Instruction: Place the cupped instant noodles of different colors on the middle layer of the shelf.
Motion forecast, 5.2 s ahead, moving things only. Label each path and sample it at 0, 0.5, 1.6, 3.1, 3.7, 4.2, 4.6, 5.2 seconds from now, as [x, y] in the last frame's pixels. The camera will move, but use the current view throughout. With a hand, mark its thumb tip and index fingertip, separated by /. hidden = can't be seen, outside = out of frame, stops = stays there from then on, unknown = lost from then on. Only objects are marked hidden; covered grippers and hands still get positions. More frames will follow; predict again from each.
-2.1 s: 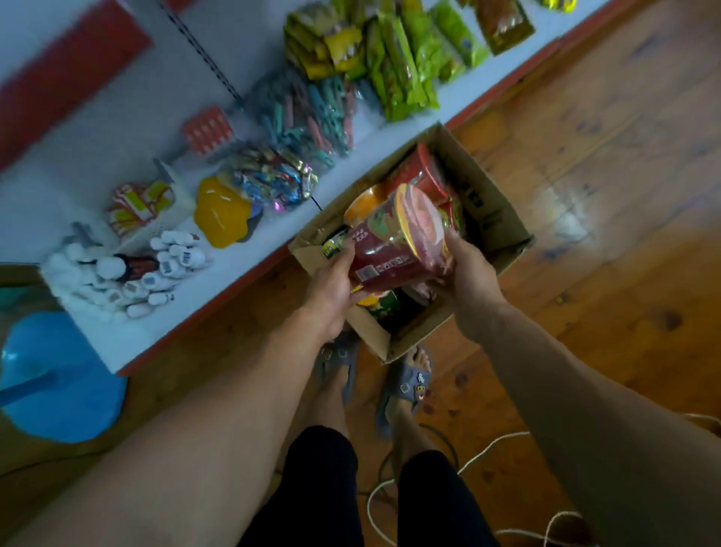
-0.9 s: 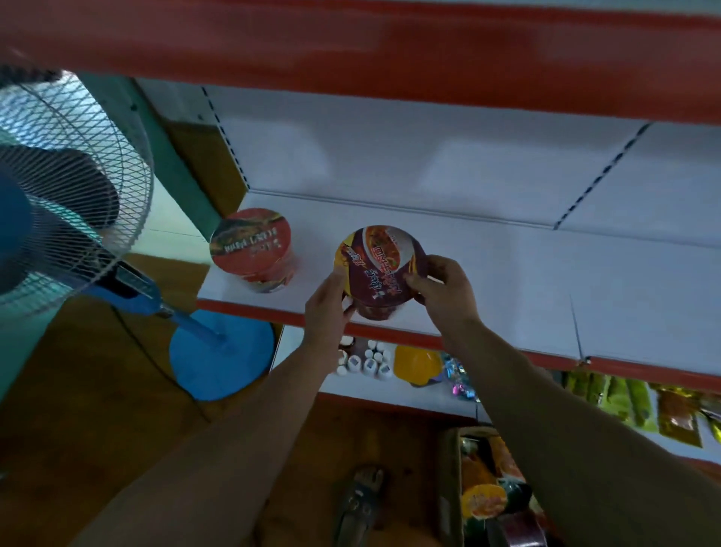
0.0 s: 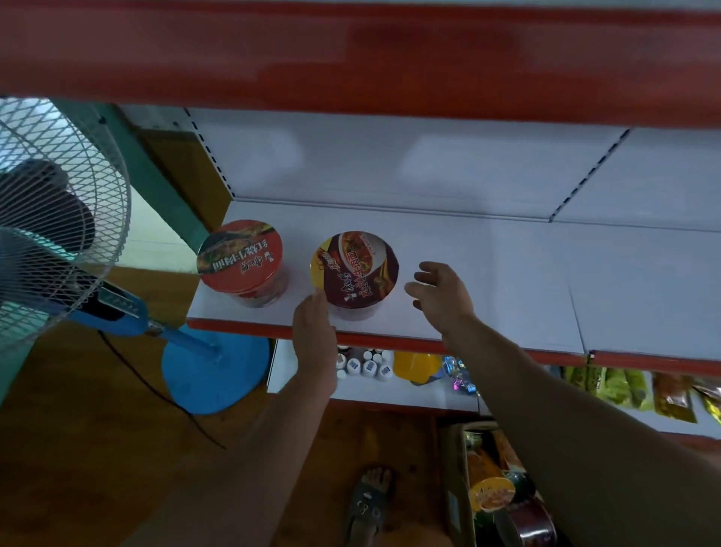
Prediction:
red noodle cup with red and black lid: [593, 486] [593, 486] [579, 456] [720, 419] [480, 288] [459, 280] [449, 278] [449, 278]
left hand: [318, 290]/[326, 293] [554, 398]/[553, 394] [607, 461]/[572, 430] outside [474, 313]/[476, 292] [452, 290]/[449, 274] [468, 339]/[461, 336] [664, 512]/[647, 504]
right hand: [406, 284]/[418, 264] [606, 383]/[607, 365] [598, 492]/[590, 494] outside [535, 314]/[535, 309] [509, 302]/[508, 296] [592, 337]/[584, 326] [716, 527]/[705, 516]

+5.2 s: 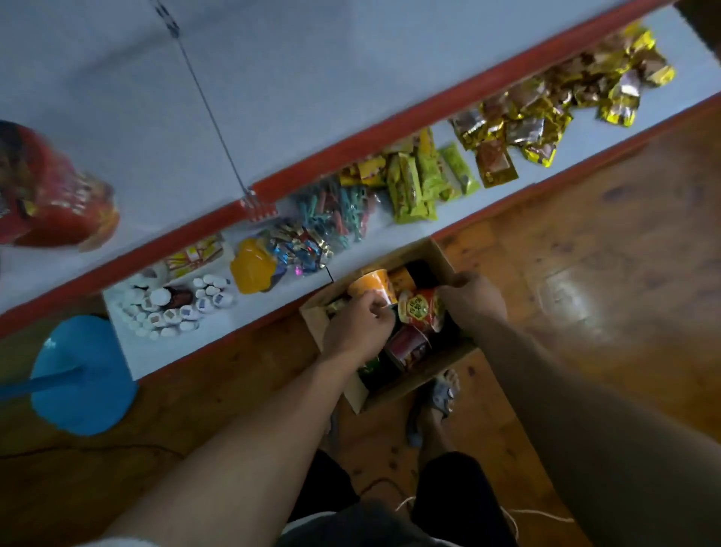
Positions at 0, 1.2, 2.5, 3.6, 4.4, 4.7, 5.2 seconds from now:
red noodle cup with yellow and pale green lid: [420, 309] [434, 305] [153, 123] [143, 111] stops
left hand: [394, 304]/[390, 302] [427, 297]/[423, 281] [97, 145]/[105, 119] [150, 199]/[136, 182] [379, 318]/[364, 315] [380, 296]/[361, 302] [388, 290]/[367, 295]
right hand: [441, 289]/[442, 281] [430, 320]/[434, 325] [210, 115]/[236, 121] [304, 150]/[305, 148] [402, 303]/[407, 303] [395, 295]/[402, 293] [392, 297]/[395, 298]

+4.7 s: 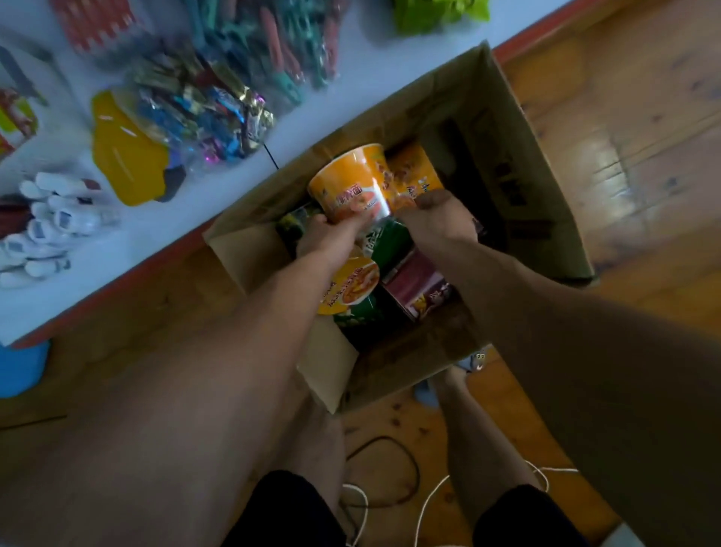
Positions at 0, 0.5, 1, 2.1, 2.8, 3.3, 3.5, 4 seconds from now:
orange noodle cup: [353, 186] [368, 191] [443, 188] hidden hidden hidden hidden hidden
left hand: [369, 205]/[337, 218] [385, 194]/[346, 204] [547, 201]/[366, 183] unknown
right hand: [400, 203]/[415, 198] [394, 208]/[401, 210] [584, 197]/[542, 192] unknown

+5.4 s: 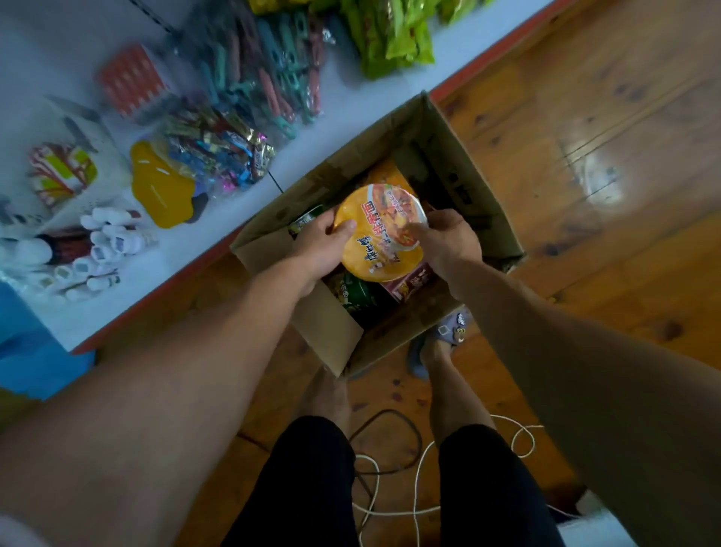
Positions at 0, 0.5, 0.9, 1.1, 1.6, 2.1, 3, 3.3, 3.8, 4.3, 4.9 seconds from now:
orange noodle cup: [380, 232] [432, 135] hidden hidden hidden hidden hidden hidden hidden hidden hidden
maroon noodle cup with yellow lid edge: [408, 283] [408, 283] [408, 283] [408, 283] [408, 283] [408, 283] [408, 283] [408, 283] [396, 267] [387, 265] [366, 223]
left hand: [354, 218]/[346, 208] [361, 108]/[348, 97] unknown
right hand: [414, 218]/[423, 214] [525, 92]/[533, 89] unknown

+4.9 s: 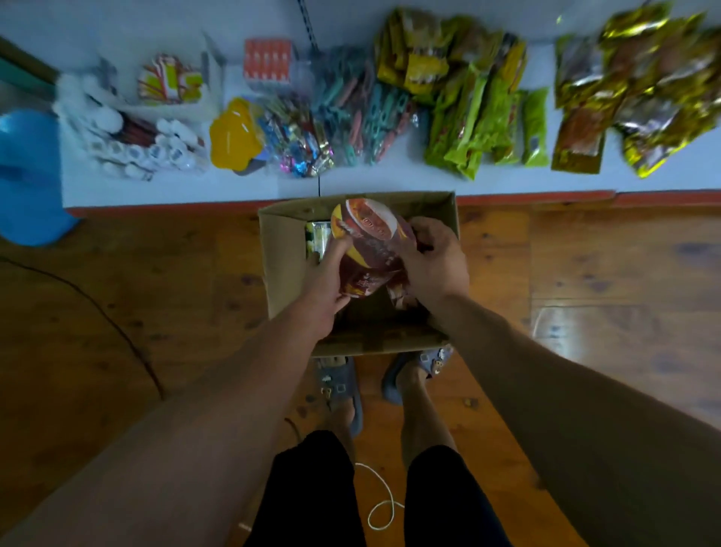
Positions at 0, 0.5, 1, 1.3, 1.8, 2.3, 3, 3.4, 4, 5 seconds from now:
maroon noodle cup with yellow lid edge: [371, 246] [418, 128] hidden hidden outside outside outside stops
maroon noodle cup with yellow lid edge: [402, 293] [402, 293] [402, 293] [402, 293] [402, 293] [402, 293] [402, 293] [402, 293] [405, 284] [382, 261]
left hand: [354, 235]/[350, 246] [337, 123]/[365, 143] unknown
right hand: [401, 233]/[409, 216] [496, 133]/[500, 132] unknown

